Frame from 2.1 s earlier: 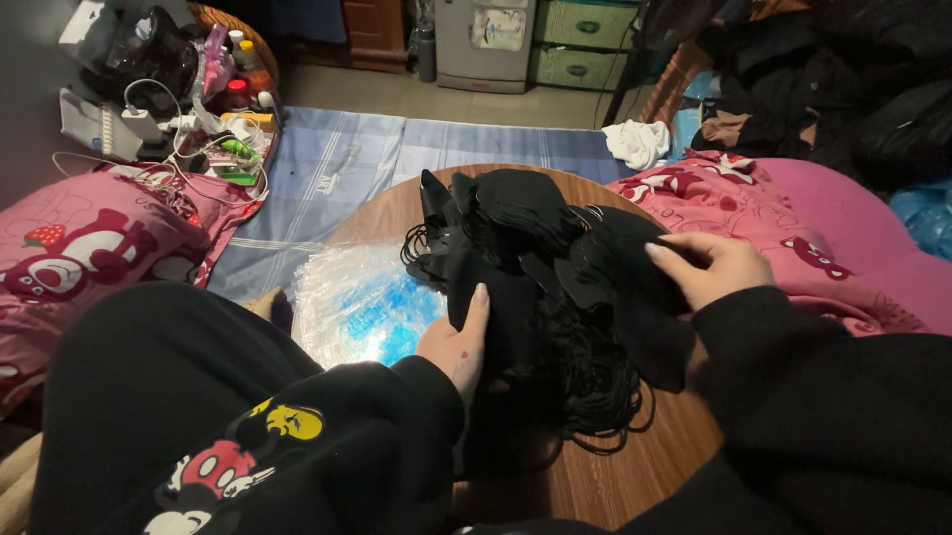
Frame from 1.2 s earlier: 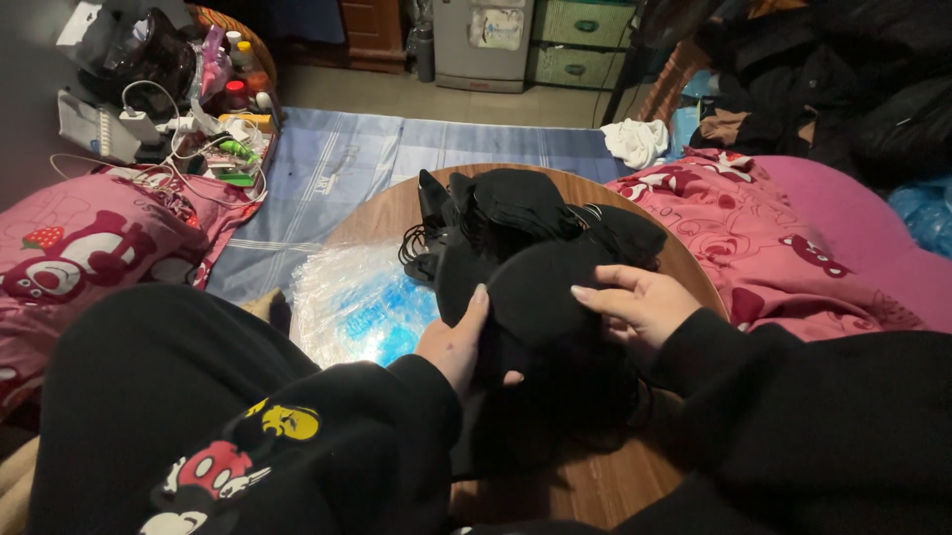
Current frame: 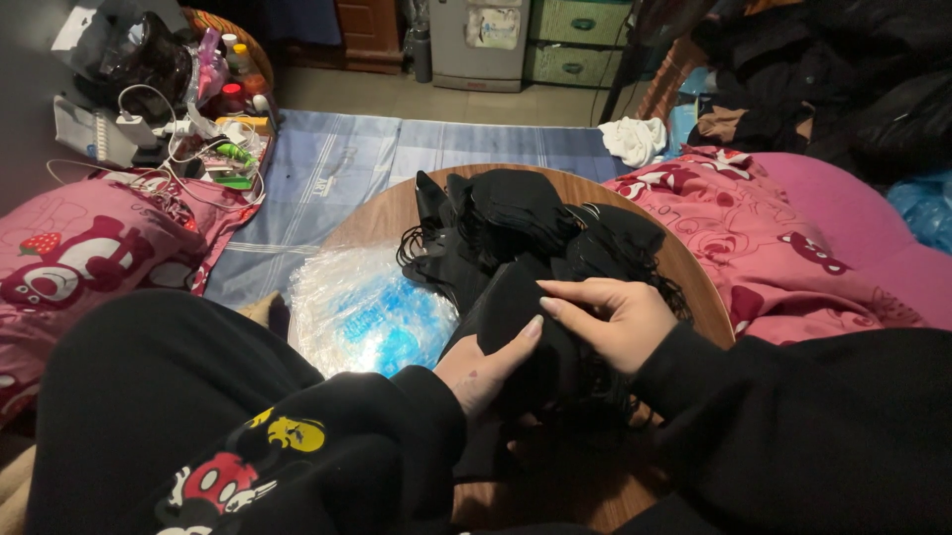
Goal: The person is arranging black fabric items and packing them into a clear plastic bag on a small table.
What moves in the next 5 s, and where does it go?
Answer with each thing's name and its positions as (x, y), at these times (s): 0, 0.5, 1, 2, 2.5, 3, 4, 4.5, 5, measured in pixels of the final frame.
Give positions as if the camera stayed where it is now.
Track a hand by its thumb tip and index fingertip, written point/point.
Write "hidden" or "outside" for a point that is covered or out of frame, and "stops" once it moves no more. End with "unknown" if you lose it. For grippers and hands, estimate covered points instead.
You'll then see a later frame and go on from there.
stack of black fabric masks: (513, 334) (523, 336) (528, 352) (483, 316) (434, 283) (435, 284) (474, 307) (486, 320) (512, 328)
black fabric mask: hidden hidden hidden hidden (498, 383) (499, 384) (540, 300) (531, 313) (519, 328)
left hand: (551, 326)/(531, 347) (540, 331)/(528, 357) (518, 358)/(518, 348) (458, 265)/(463, 312) (415, 266)/(451, 313) (411, 264)/(453, 309) (500, 288)/(485, 315) (528, 287)/(514, 316) (569, 317)/(542, 336)
right hand: (550, 307)/(545, 285) (557, 297)/(553, 273) (523, 323)/(511, 280) (548, 312)/(557, 290) (512, 452)/(469, 400) (498, 431)/(482, 417) (540, 291)/(550, 311) (556, 297)/(565, 272) (532, 311)/(535, 280)

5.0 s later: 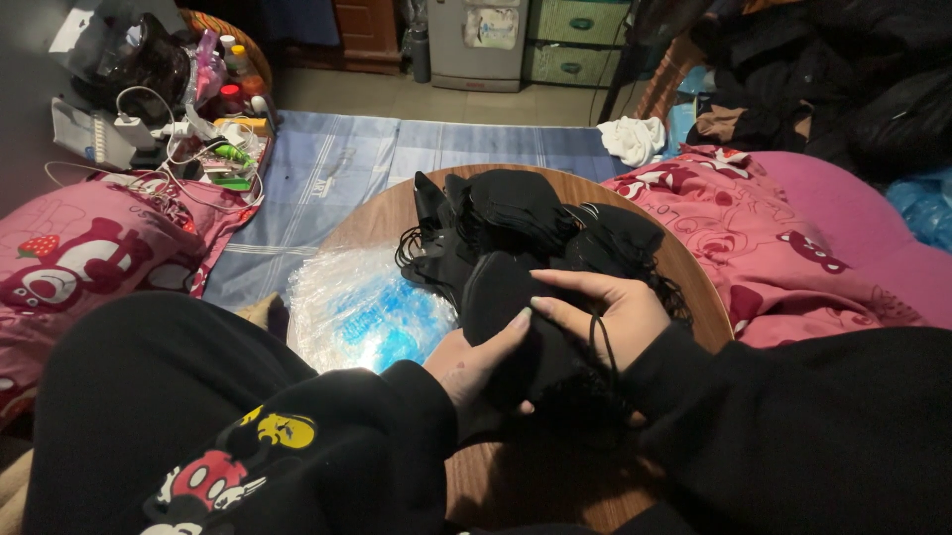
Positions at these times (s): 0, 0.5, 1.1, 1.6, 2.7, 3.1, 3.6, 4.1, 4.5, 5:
stack of black fabric masks: (509, 327) (512, 330) (520, 344) (524, 356) (424, 277) (423, 278) (414, 275) (468, 304) (482, 321) (507, 326)
black fabric mask: hidden hidden hidden hidden (484, 386) (482, 386) (504, 353) (523, 312) (520, 318) (513, 326)
left hand: (566, 316)/(539, 336) (541, 319)/(528, 343) (503, 361)/(503, 341) (513, 350)/(515, 354) (407, 256)/(421, 285) (399, 259)/(439, 302) (400, 247)/(404, 276) (484, 263)/(481, 311) (493, 270)/(518, 314) (547, 315)/(525, 333)
right hand: (529, 310)/(533, 279) (535, 312)/(537, 279) (524, 321)/(520, 246) (504, 340)/(485, 287) (506, 408)/(490, 343) (493, 425)/(475, 406) (544, 326)/(528, 307) (558, 279)/(561, 260) (537, 297)/(541, 269) (534, 296)/(532, 279)

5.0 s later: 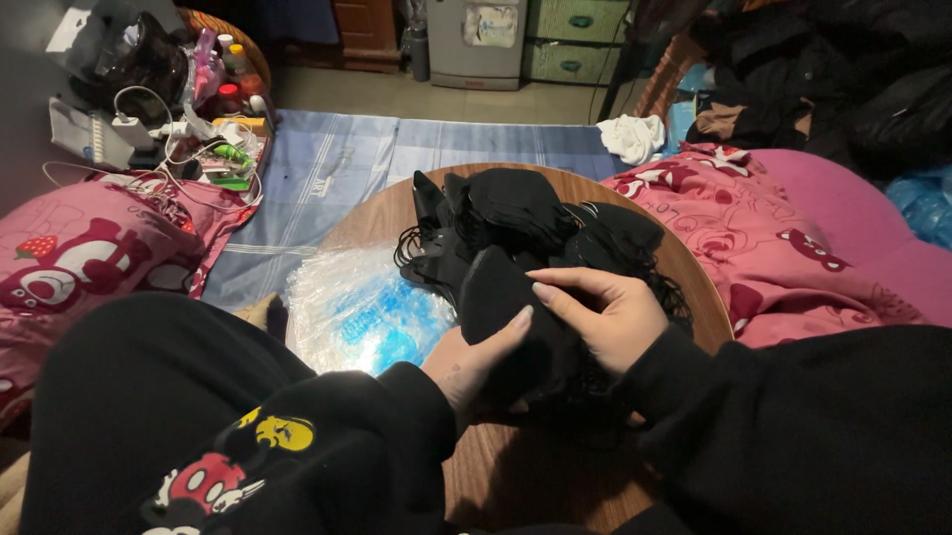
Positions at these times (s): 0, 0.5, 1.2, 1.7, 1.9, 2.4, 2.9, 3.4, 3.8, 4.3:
stack of black fabric masks: (506, 324) (519, 327) (526, 350) (502, 330) (478, 313) (427, 281) (429, 282) (426, 281) (418, 279) (436, 292)
black fabric mask: hidden hidden hidden hidden hidden (495, 369) (495, 369) (490, 377) (491, 378) (501, 322)
left hand: (546, 312)/(524, 330) (537, 325)/(533, 345) (524, 341)/(521, 367) (493, 285)/(487, 320) (463, 267)/(464, 309) (411, 260)/(416, 296) (403, 261)/(442, 310) (400, 263)/(438, 305) (390, 257)/(427, 302) (434, 251)/(434, 301)
right hand: (533, 293)/(531, 277) (541, 282)/(540, 251) (507, 334)/(493, 273) (547, 313)/(545, 274) (555, 313)/(554, 280) (524, 361)/(523, 319) (519, 410)/(490, 360) (516, 418)/(478, 373) (502, 407)/(500, 397) (551, 292)/(554, 271)

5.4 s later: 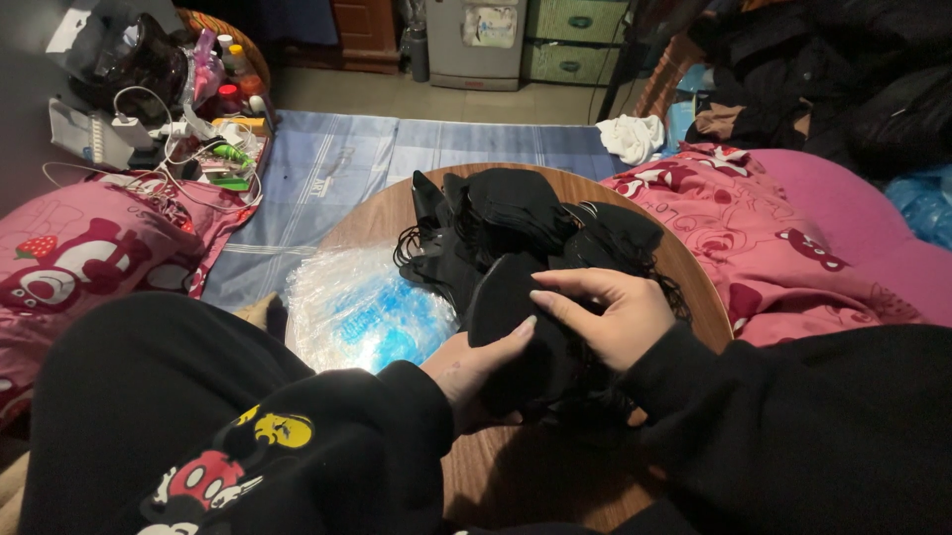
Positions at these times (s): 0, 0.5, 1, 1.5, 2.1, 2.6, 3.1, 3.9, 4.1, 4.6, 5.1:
stack of black fabric masks: (518, 330) (523, 346) (524, 356) (511, 339) (433, 286) (436, 283) (404, 270) (488, 329) (500, 331) (515, 332) (521, 333)
black fabric mask: hidden hidden hidden hidden (487, 379) (490, 381) (491, 345) (523, 317) (523, 325) (519, 329) hidden
left hand: (545, 320)/(527, 343) (530, 364)/(524, 365) (524, 350)/(520, 360) (513, 327)/(506, 341) (430, 256)/(428, 297) (420, 266)/(443, 306) (399, 242)/(409, 281) (476, 248)/(501, 310) (475, 273)/(511, 331) (544, 302)/(528, 338) (545, 338)/(527, 355)
right hand: (543, 297)/(540, 277) (520, 310)/(504, 261) (507, 327)/(493, 280) (529, 322)/(530, 276) (507, 369)/(500, 333) (512, 415)/(489, 368) (513, 371)/(494, 357) (550, 289)/(548, 263) (544, 298)/(543, 271) (544, 299)/(540, 273) (542, 297)/(546, 263)

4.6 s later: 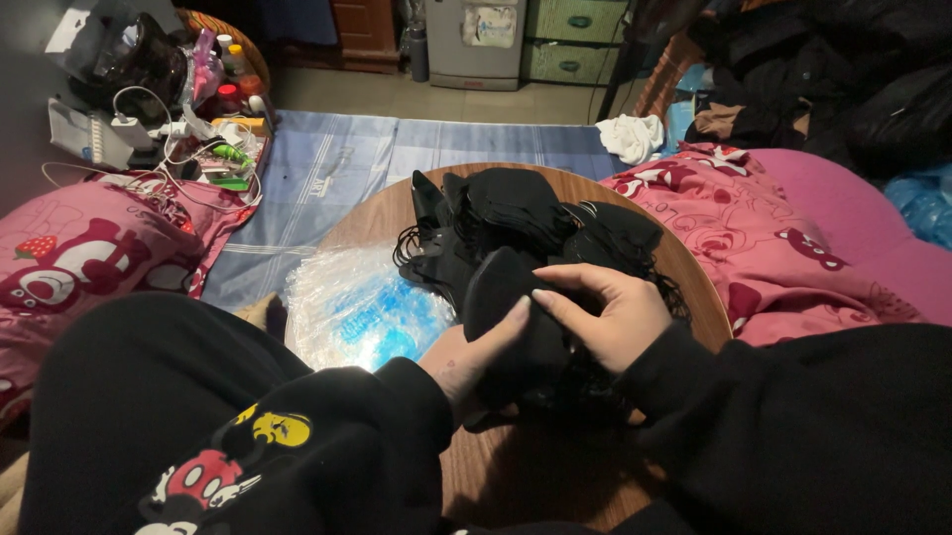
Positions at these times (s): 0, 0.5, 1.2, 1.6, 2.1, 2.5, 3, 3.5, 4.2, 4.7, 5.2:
stack of black fabric masks: (513, 330) (519, 331) (523, 355) (517, 348) (504, 335) (516, 344) (526, 354) (526, 352) (524, 355) (534, 346) (541, 330)
clear plastic bag: hidden hidden hidden hidden hidden hidden (371, 318) (375, 318) (379, 312) (478, 252) (499, 245)
left hand: (542, 299)/(526, 336) (543, 336)/(526, 353) (513, 359)/(506, 355) (521, 327)/(507, 356) (502, 294)/(484, 331) (481, 278)/(495, 336) (387, 314)/(347, 326) (370, 330)/(347, 332) (344, 308)/(336, 311) (387, 271)/(369, 267) (420, 237)/(387, 243)
right hand: (542, 297)/(538, 271) (541, 295)/(544, 261) (496, 349)/(479, 295) (524, 331)/(526, 258) (536, 336)/(545, 272) (550, 300)/(544, 310) (552, 300)/(548, 308) (551, 306)/(552, 310) (554, 308)/(554, 314) (564, 286)/(551, 284) (592, 260)/(583, 273)

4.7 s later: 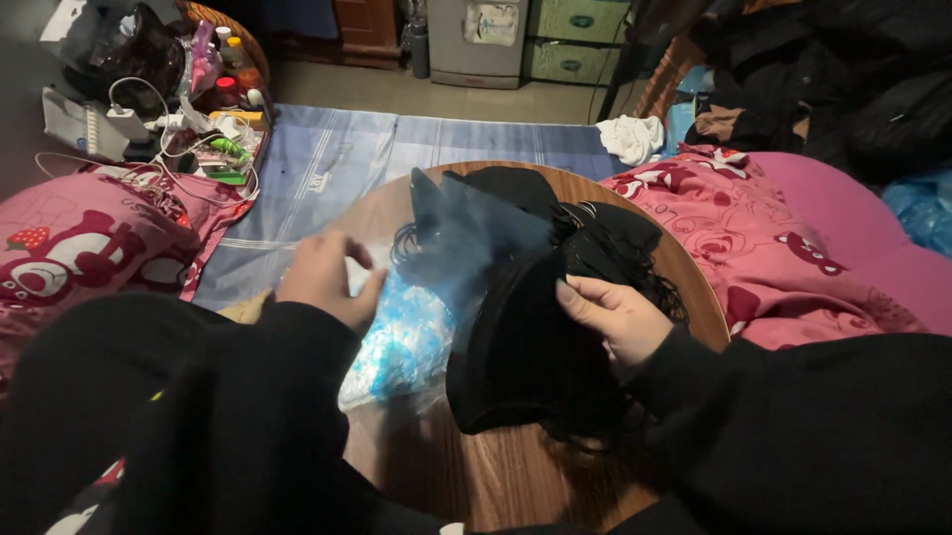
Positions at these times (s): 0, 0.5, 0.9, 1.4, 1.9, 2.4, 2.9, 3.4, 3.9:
stack of black fabric masks: (524, 348) (531, 331) (531, 338) (519, 361) (524, 363) (544, 354) (555, 347) (566, 353) (567, 344)
clear plastic bag: (469, 253) (489, 246) (497, 247) (494, 255) (486, 269) (498, 265) (496, 255) (512, 280) (551, 307)
left hand: (377, 272)/(359, 267) (409, 237)/(377, 243) (402, 228)/(423, 232) (480, 285)/(494, 268) (487, 296)/(502, 281) (519, 317)/(536, 271) (536, 325)/(543, 285) (563, 369)/(585, 321) (602, 407)/(610, 347)
right hand: (554, 287)/(541, 285) (583, 261)/(573, 275) (570, 273)/(567, 277) (537, 319)/(523, 299) (530, 327)/(516, 295) (565, 273)/(572, 270) (549, 265)/(556, 265) (570, 296)/(559, 282) (569, 304)/(568, 297)

